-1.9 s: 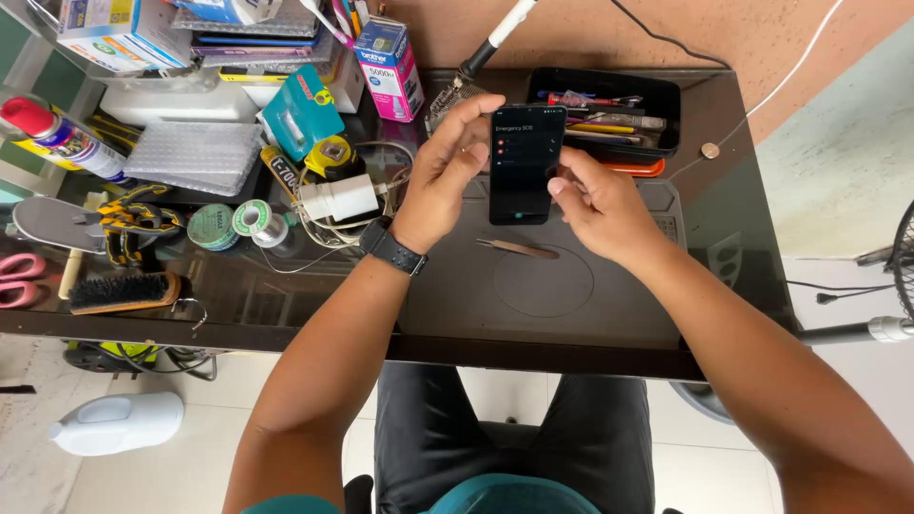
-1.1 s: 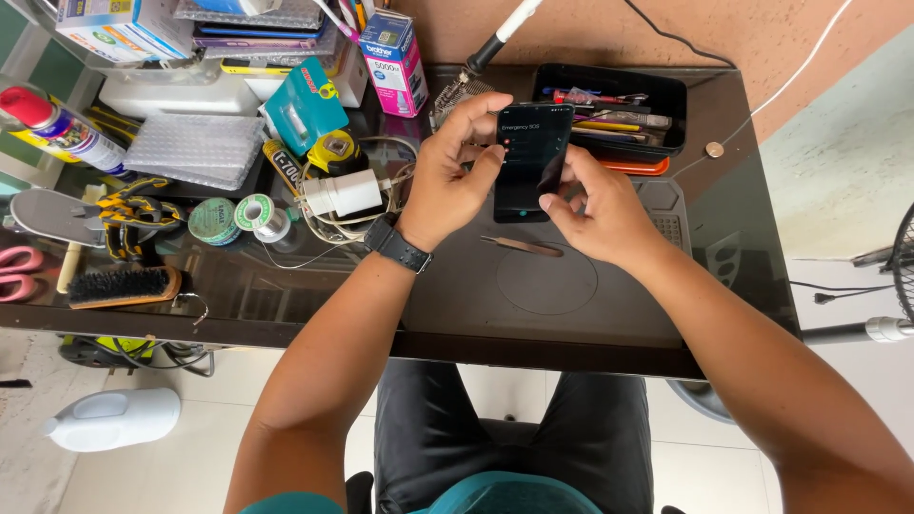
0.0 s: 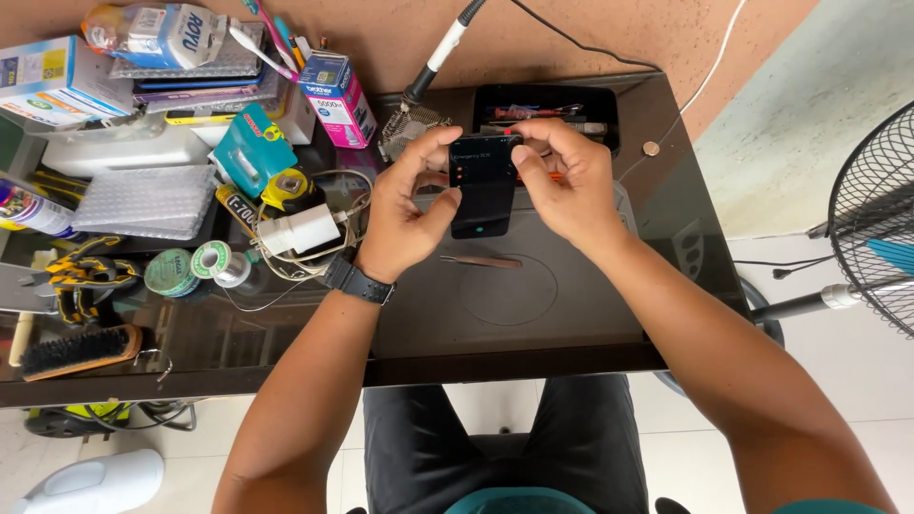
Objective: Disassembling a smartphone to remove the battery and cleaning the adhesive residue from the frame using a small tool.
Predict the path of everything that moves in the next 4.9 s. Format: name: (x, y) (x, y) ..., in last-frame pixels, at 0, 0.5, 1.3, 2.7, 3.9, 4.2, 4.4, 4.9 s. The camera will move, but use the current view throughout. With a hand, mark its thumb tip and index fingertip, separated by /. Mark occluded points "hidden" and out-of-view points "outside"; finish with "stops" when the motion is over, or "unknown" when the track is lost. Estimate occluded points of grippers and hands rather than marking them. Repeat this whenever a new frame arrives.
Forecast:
metal tweezers: (483, 261) (483, 261) (483, 261) (483, 261) (554, 195) (553, 198) (545, 198) hidden
left hand: (454, 191)/(457, 128) (448, 189)/(447, 123) (445, 187)/(443, 121) (433, 187)/(441, 128) (427, 155)/(434, 126) (428, 154)/(435, 123) (432, 153)/(440, 122) (424, 150)/(441, 121)
right hand: (520, 149)/(512, 130) (532, 155)/(512, 140) (531, 171)/(512, 153) (521, 191)/(517, 203) (572, 198)/(590, 207) (556, 186)/(549, 180) (538, 168)/(526, 156) (517, 183)/(508, 168)

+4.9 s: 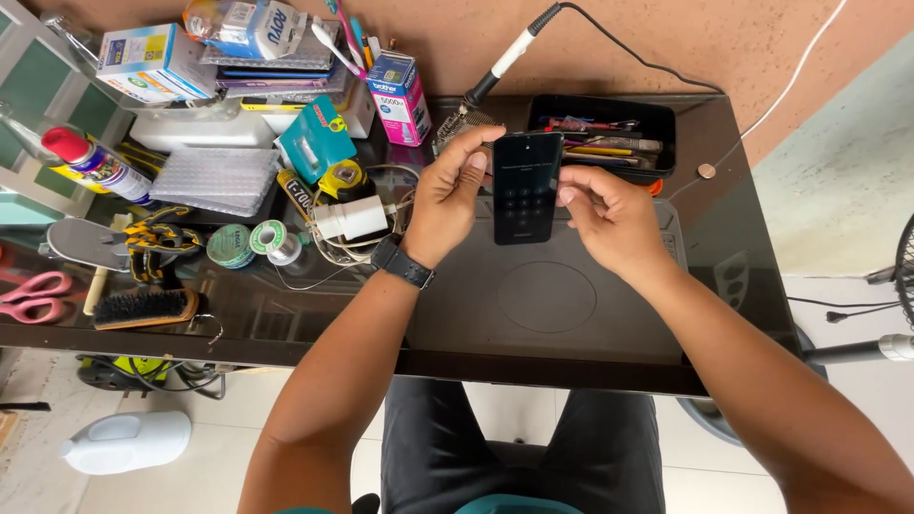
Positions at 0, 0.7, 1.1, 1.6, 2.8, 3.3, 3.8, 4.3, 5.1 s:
left hand: (481, 151)/(502, 125) (527, 196)/(504, 116) (545, 225)/(497, 119) (552, 225)/(500, 131) (556, 223)/(504, 132) (556, 225)/(506, 133) (557, 225)/(508, 131) (557, 222)/(508, 129) (491, 160)/(511, 144)
right hand: (567, 193)/(560, 177) (547, 211)/(557, 178) (539, 219)/(543, 182) (551, 205)/(542, 198) (552, 204)/(546, 200) (552, 204)/(547, 198) (553, 204)/(547, 198) (552, 204)/(548, 199) (567, 199)/(580, 143)

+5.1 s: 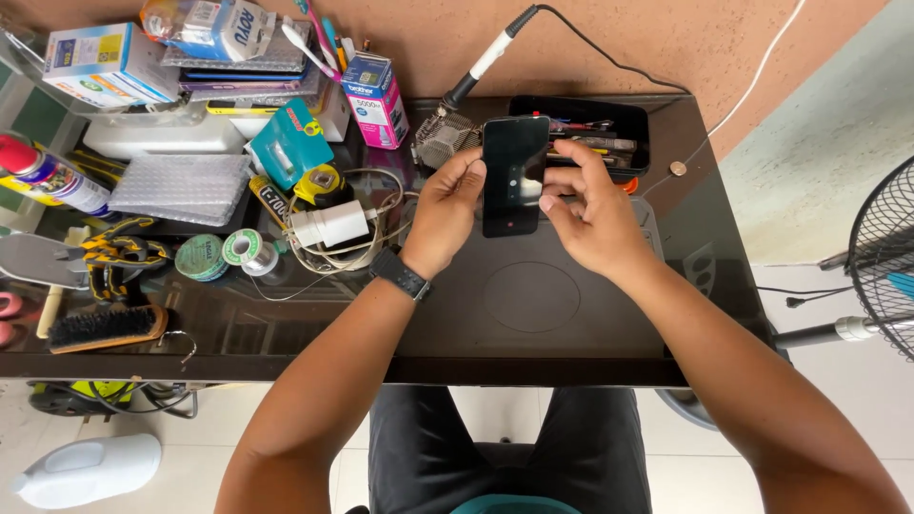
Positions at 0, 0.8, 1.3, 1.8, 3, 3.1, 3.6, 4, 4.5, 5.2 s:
right hand: (552, 198)/(563, 143) (530, 224)/(510, 205) (552, 200)/(544, 187) (560, 189)/(553, 177) (551, 203)/(539, 187) (551, 204)/(540, 188) (550, 205)/(541, 186) (548, 207)/(541, 188) (545, 206)/(548, 172) (559, 193)/(544, 179)

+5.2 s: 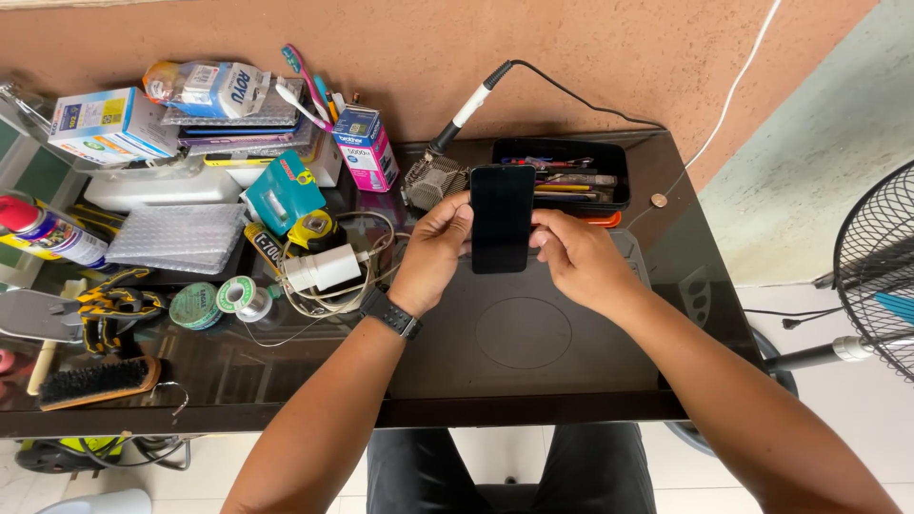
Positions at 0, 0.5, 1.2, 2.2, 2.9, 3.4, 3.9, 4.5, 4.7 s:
black smartphone with open back: (501, 218) (502, 220) (501, 219) (501, 218) (490, 229) (484, 239) (503, 256) stops
yellow-edged phone battery: hidden hidden hidden hidden hidden (484, 256) (502, 274) stops
left hand: (465, 207)/(481, 193) (464, 210)/(483, 197) (464, 207)/(481, 192) (512, 250)/(474, 197) (514, 243)/(482, 194) (450, 236)/(509, 234) (474, 261)/(527, 248) (488, 269)/(528, 257) (488, 270)/(527, 259)
right hand: (544, 234)/(528, 221) (534, 243)/(527, 218) (532, 246)/(528, 217) (543, 239)/(526, 217) (545, 251)/(502, 226) (552, 230)/(545, 211) (534, 241)/(533, 223) (530, 248)/(534, 229) (532, 247)/(536, 230)

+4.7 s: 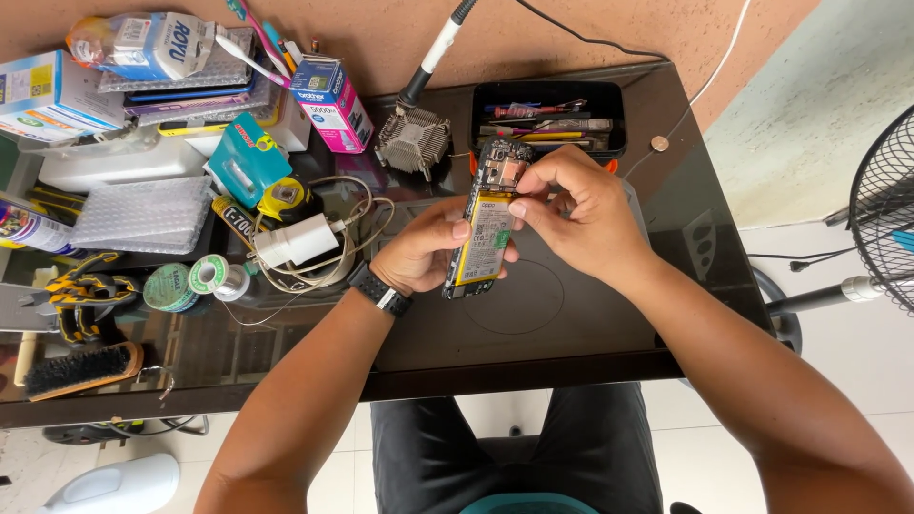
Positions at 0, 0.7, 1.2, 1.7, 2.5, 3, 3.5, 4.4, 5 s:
black smartphone with open back: (486, 220) (487, 216) (479, 192) (495, 211) (479, 203) (480, 206) (472, 202) (473, 194) (466, 179)
yellow-edged phone battery: (484, 238) (485, 234) (489, 210) (502, 224) (481, 223) (482, 224) (475, 221) (492, 215) (511, 210)
left hand: (467, 230)/(512, 214) (470, 224)/(512, 210) (489, 230)/(491, 150) (501, 256)/(505, 171) (450, 217)/(503, 179) (452, 222)/(501, 188) (442, 210)/(504, 178) (480, 235)/(490, 156) (489, 227)/(480, 142)
right hand: (517, 201)/(520, 182) (518, 197)/(520, 183) (506, 219)/(506, 168) (519, 199)/(521, 162) (528, 187)/(527, 172) (518, 195)/(514, 203) (512, 195)/(522, 182) (530, 195)/(526, 200) (508, 217)/(509, 185)

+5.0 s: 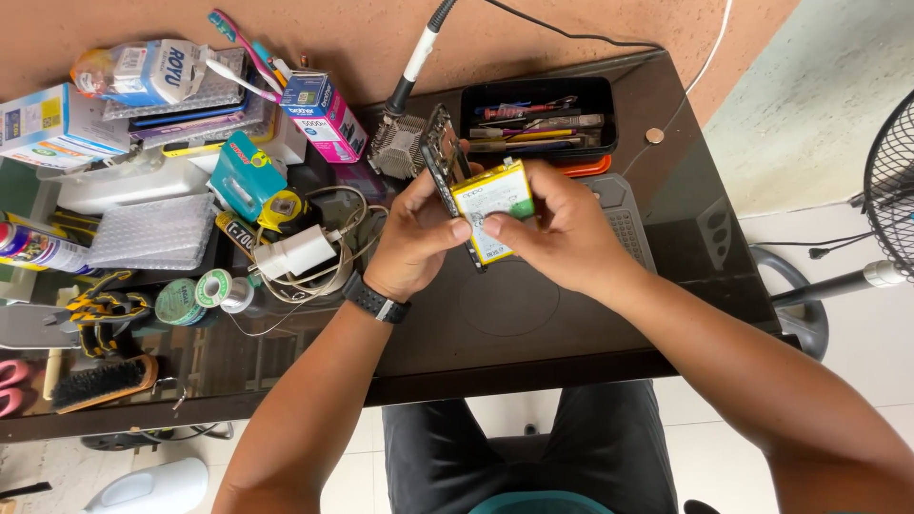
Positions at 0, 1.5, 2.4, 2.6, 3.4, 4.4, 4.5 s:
black smartphone with open back: (450, 183) (311, 152) (319, 156) (344, 161) (403, 184) (362, 170) (359, 168)
metal tweezers: hidden hidden hidden hidden (558, 197) (463, 221) (446, 225)
yellow-edged phone battery: (496, 211) (495, 199) (423, 246) (520, 211) (632, 212) (474, 279) (474, 279)
left hand: (474, 230)/(463, 145) (292, 177)/(337, 100) (298, 183)/(342, 106) (324, 188)/(377, 114) (383, 216)/(437, 142) (340, 203)/(391, 121) (342, 200)/(391, 121)
right hand: (493, 219)/(493, 186) (532, 179)/(521, 158) (469, 206)/(449, 202) (561, 174)/(534, 167) (647, 174)/(621, 172) (466, 231)/(466, 222) (449, 229)/(449, 220)

